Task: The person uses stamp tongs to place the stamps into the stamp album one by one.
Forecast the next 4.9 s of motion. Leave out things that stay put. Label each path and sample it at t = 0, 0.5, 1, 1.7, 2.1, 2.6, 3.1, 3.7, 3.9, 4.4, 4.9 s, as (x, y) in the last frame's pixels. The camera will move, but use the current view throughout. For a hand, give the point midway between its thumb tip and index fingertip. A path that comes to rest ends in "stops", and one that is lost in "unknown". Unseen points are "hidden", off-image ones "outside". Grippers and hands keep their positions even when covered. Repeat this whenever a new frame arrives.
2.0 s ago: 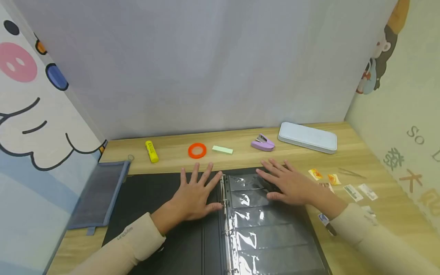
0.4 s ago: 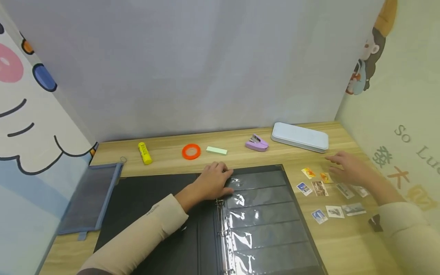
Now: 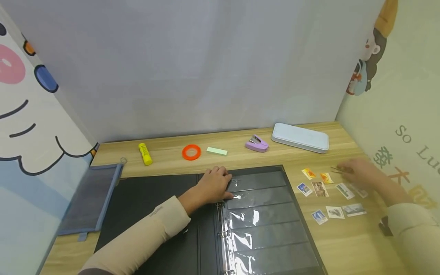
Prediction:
metal stamp tongs: (342, 171) (343, 168) (329, 164) (323, 168) (320, 171) (321, 172) (323, 172) (317, 174) (317, 172) (317, 168) (295, 157)
yellow-orange stamp: (309, 173) (309, 173) (309, 173) (309, 173) (309, 173) (309, 173) (306, 175) (301, 175) (302, 175) (301, 169) (280, 161)
right hand: (329, 168) (329, 165) (318, 162) (312, 169) (312, 168) (313, 169) (315, 170) (309, 171) (310, 169) (309, 166) (289, 156)

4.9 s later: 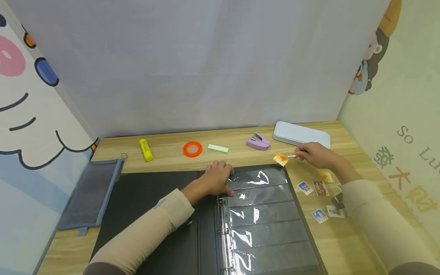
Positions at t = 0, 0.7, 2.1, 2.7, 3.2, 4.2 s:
metal stamp tongs: (296, 156) (263, 156) (245, 172) (246, 173) (247, 171) (250, 165)
yellow-orange stamp: (280, 160) (250, 162) (238, 182) (237, 184) (240, 180) (238, 185)
right hand: (290, 155) (259, 154) (242, 168) (243, 169) (244, 167) (247, 162)

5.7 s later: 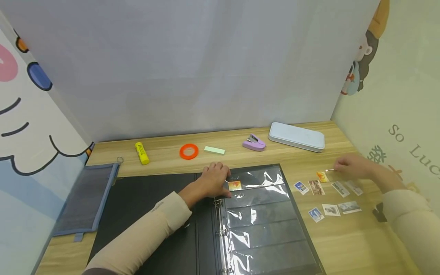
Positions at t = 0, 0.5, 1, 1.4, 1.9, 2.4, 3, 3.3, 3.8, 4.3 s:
metal stamp tongs: (334, 169) (335, 175) (336, 177) (332, 177) (320, 162) (288, 156) (272, 158) (270, 162) (265, 170) (260, 172)
yellow-orange stamp: (322, 176) (322, 176) (321, 177) (318, 175) (306, 163) (276, 158) (261, 163) (261, 169) (258, 178) (256, 182)
right hand: (325, 168) (325, 174) (327, 175) (324, 175) (313, 162) (283, 154) (267, 156) (266, 160) (262, 165) (256, 169)

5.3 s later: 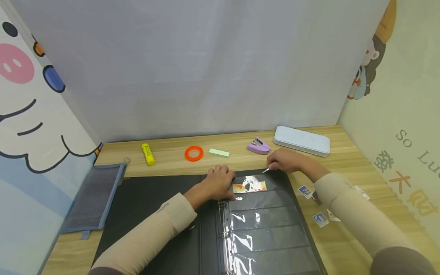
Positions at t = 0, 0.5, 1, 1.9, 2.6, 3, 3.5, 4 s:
metal stamp tongs: (268, 170) (299, 170) (317, 184) (314, 182) (289, 174) (268, 175) (258, 180) (252, 190)
blue and white stamp: (305, 192) (305, 192) (305, 192) (303, 187) (279, 178) (260, 181) (251, 187) (249, 199)
left hand: (232, 184) (232, 188) (232, 199) stops
right hand: (264, 167) (291, 168) (310, 181) (306, 179) (285, 171) (266, 172) (255, 176) (250, 184)

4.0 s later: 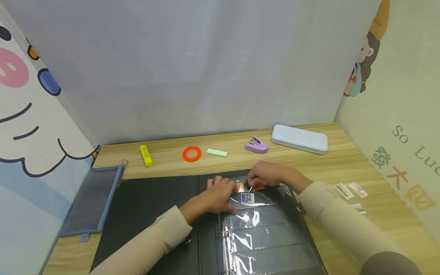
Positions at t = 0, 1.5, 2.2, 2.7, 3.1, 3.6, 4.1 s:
metal stamp tongs: (251, 189) (292, 177) (329, 181) (321, 180) (317, 173) (293, 163) (270, 168)
brown picture stamp: (318, 190) (318, 190) (318, 190) (318, 190) (312, 185) (287, 174) (266, 179)
right hand: (249, 183) (286, 173) (320, 178) (312, 176) (308, 171) (287, 162) (267, 166)

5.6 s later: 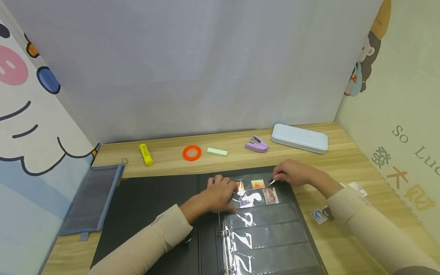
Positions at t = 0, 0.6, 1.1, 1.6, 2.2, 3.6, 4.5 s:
metal stamp tongs: (274, 181) (316, 172) (353, 182) (356, 187) (342, 179) (254, 201) (252, 211)
white and green stamp: (344, 190) (344, 190) (344, 190) (344, 190) (331, 183) (251, 210) (250, 220)
left hand: (234, 198) (237, 208) (237, 212) stops
right hand: (271, 176) (309, 169) (344, 179) (347, 185) (332, 177) (250, 195) (248, 204)

